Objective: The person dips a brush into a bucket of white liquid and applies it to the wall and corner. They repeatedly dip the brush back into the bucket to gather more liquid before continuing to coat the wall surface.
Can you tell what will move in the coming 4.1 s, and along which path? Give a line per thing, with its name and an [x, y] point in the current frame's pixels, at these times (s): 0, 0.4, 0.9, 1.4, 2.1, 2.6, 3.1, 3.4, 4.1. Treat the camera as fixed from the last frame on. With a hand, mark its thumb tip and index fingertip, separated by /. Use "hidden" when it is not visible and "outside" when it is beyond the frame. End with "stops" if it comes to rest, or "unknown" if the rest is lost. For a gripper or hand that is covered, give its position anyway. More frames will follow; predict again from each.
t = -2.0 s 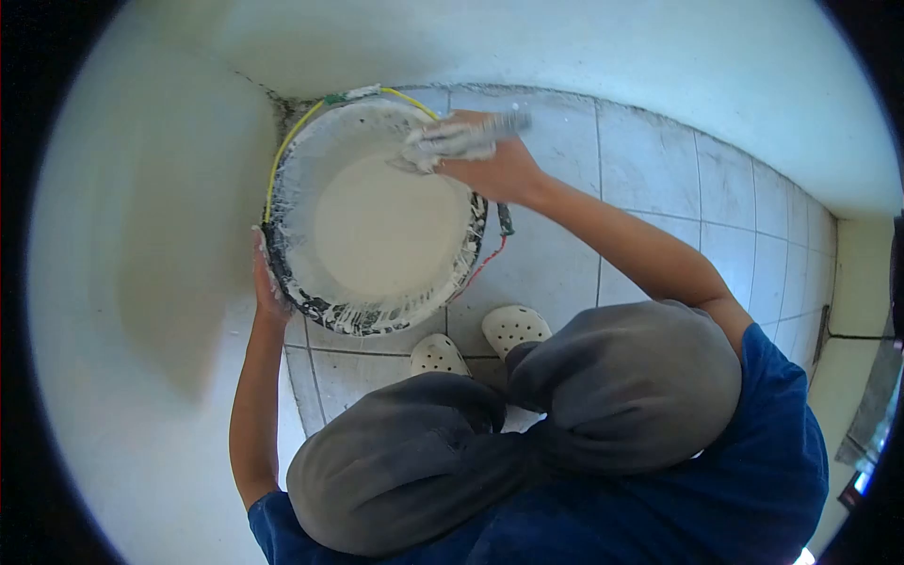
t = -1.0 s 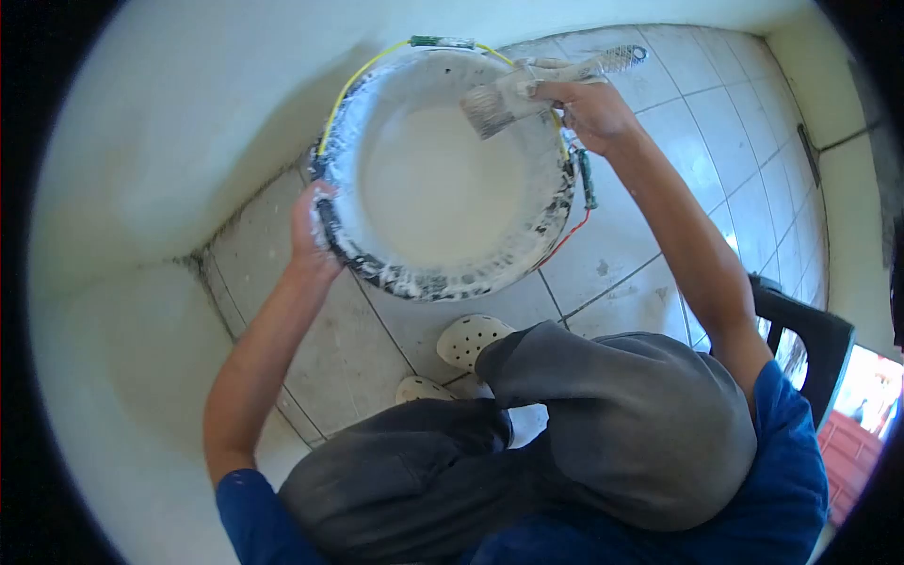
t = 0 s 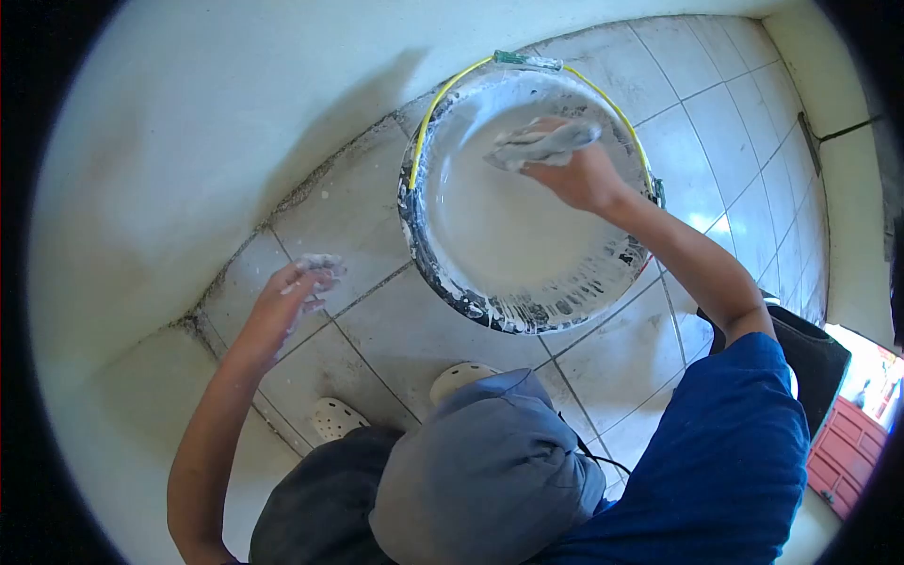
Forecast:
paint-covered paintbrush: [540, 144] [519, 169] [584, 187] [129, 234] [95, 375] hidden [143, 370] hidden hidden
left hand: [320, 272]/[336, 266] [382, 288]/[379, 281] [307, 302]/[315, 284] [263, 296]/[270, 277] [168, 371]/[181, 362] [182, 366]/[195, 356] [200, 370]/[214, 371] [183, 377]/[199, 373] [136, 338]/[148, 326]
right hand: [525, 173]/[511, 149] [499, 194]/[494, 172] [591, 192]/[587, 165] [118, 253]/[128, 209] [94, 388]/[89, 362] unknown

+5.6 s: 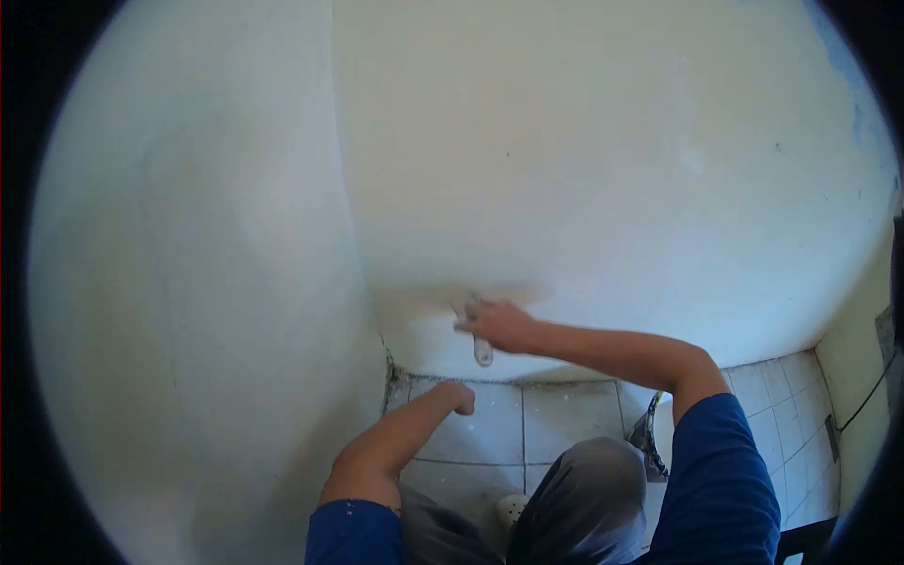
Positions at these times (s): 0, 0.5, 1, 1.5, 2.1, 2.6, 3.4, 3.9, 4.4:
paint-covered paintbrush: [477, 329] [525, 144] [608, 50] [508, 291] [493, 304] [432, 233] [571, 347] [706, 400] [685, 424]
left hand: [462, 407]/[461, 406] [474, 413]/[467, 403] [480, 407]/[470, 404] [402, 163]/[381, 163] [427, 206]/[413, 193] [368, 195]/[359, 213] [497, 253]/[481, 256] [628, 407]/[618, 403] [626, 450]/[633, 441]
right hand: [482, 330]/[461, 324] [530, 164]/[508, 138] [599, 56]/[577, 20] [516, 296]/[484, 283] [495, 304]/[468, 299] [433, 233]/[414, 230] [564, 352]/[552, 334] [699, 399]/[703, 387] [676, 429]/[679, 420]

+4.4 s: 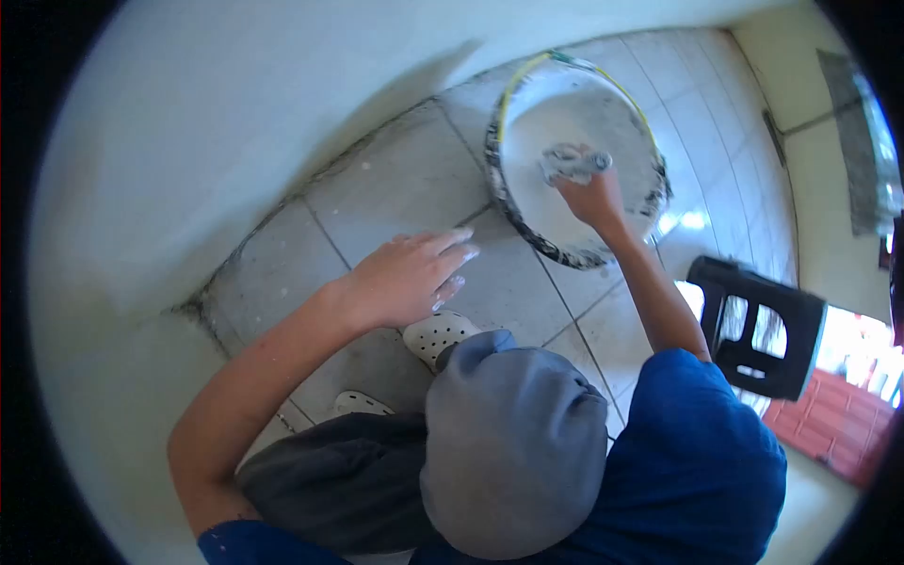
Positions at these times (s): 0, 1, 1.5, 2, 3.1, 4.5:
paint-covered paintbrush: [572, 164] [359, 189] [319, 187] [322, 179] [314, 204] [625, 172]
left hand: [458, 281]/[470, 249] [332, 268]/[332, 267] [315, 277]/[322, 279] [320, 278]/[328, 279] [314, 274]/[322, 278] [478, 250]/[511, 202]
right hand: [557, 177]/[558, 156] [343, 185]/[360, 168] [305, 184]/[326, 166] [306, 173]/[328, 154] [294, 197]/[314, 183] [605, 187]/[601, 160]

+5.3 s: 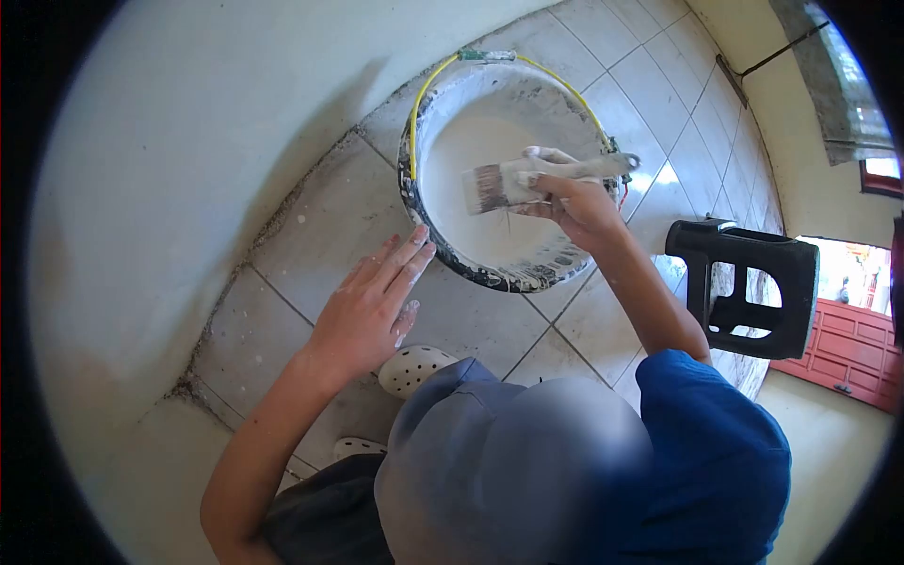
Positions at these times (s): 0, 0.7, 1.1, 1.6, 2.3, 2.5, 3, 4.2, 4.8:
paint-covered paintbrush: [544, 175] [468, 184] [255, 319] [210, 356] [223, 328] [158, 402] [145, 377] [140, 427] [136, 445]
left hand: [411, 307]/[428, 247] [301, 353]/[296, 326] [226, 401]/[233, 386] [230, 389]/[239, 377] [240, 398]/[248, 387] [243, 399]/[251, 390] [245, 390]/[254, 380] [244, 405]/[250, 391] [248, 409]/[258, 396]
right hand: [530, 180]/[524, 155] [515, 194]/[481, 172] [236, 318]/[241, 301] [186, 354]/[193, 328] [207, 334]/[212, 312] [143, 403]/[141, 369] [131, 386]/[130, 335] [141, 437]/[126, 415] [136, 458]/[125, 430]

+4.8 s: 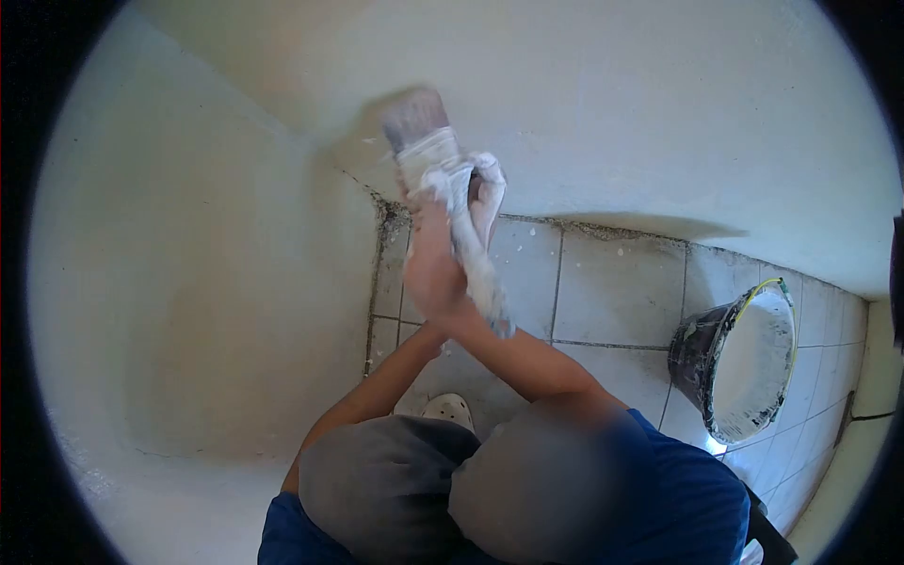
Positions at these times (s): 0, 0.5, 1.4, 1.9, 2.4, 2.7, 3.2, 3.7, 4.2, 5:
paint-covered paintbrush: [445, 195] [585, 300] [764, 401] [768, 386] [767, 366] [746, 349] [769, 368] [771, 371] [726, 298] [425, 217]
left hand: [465, 304]/[473, 305] [492, 311]/[498, 312] [743, 352]/[736, 354] [734, 353]/[728, 358] [733, 349]/[723, 349] [727, 345]/[718, 346] [703, 323]/[691, 322] [588, 273]/[588, 279] [498, 290]/[492, 289] [410, 301]/[424, 300]
right hand: [429, 198]/[447, 172] [574, 299]/[578, 283] [759, 393]/[763, 383] [763, 385]/[768, 369] [762, 365]/[764, 350] [738, 353]/[739, 337] [779, 367]/[772, 352] [783, 373]/[778, 359] [754, 314]/[742, 289] [413, 206]/[421, 201]

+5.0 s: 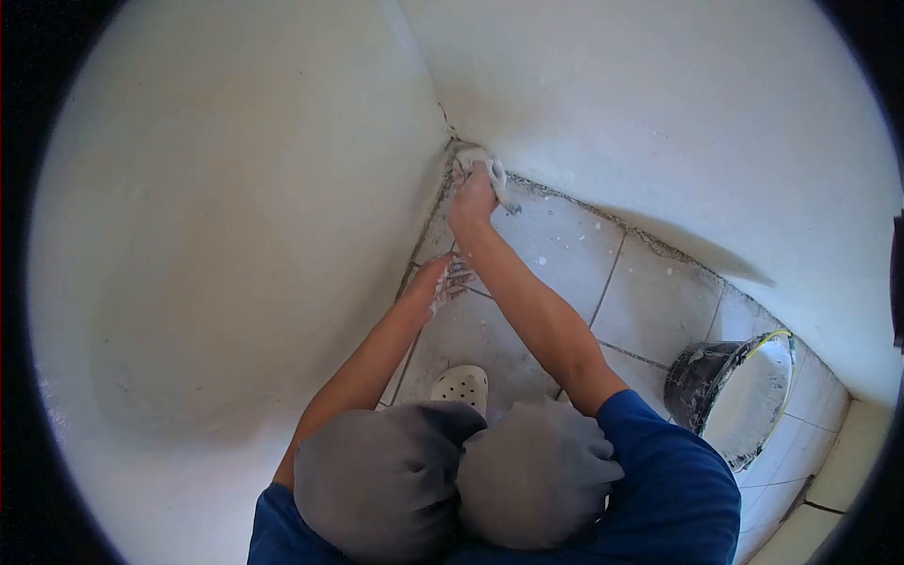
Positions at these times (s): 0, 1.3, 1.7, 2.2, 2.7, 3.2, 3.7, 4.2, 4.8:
paint-covered paintbrush: [487, 175] [460, 168] [460, 151] [436, 119] [471, 151] [492, 152] [543, 167] [484, 205] [486, 195]
left hand: [451, 252]/[464, 256] [462, 248]/[474, 251] [475, 239]/[486, 243] [479, 242]/[488, 244] [486, 241]/[493, 241] [472, 242]/[477, 244] [488, 243]/[490, 244] [491, 247]/[495, 247] [494, 259]/[493, 256]
right hand: [479, 161]/[487, 158] [449, 166]/[456, 142] [453, 160]/[456, 132] [427, 127]/[434, 94] [472, 166]/[458, 127] [494, 157]/[482, 119] [546, 175]/[530, 135] [491, 209]/[472, 187] [493, 201]/[478, 186]

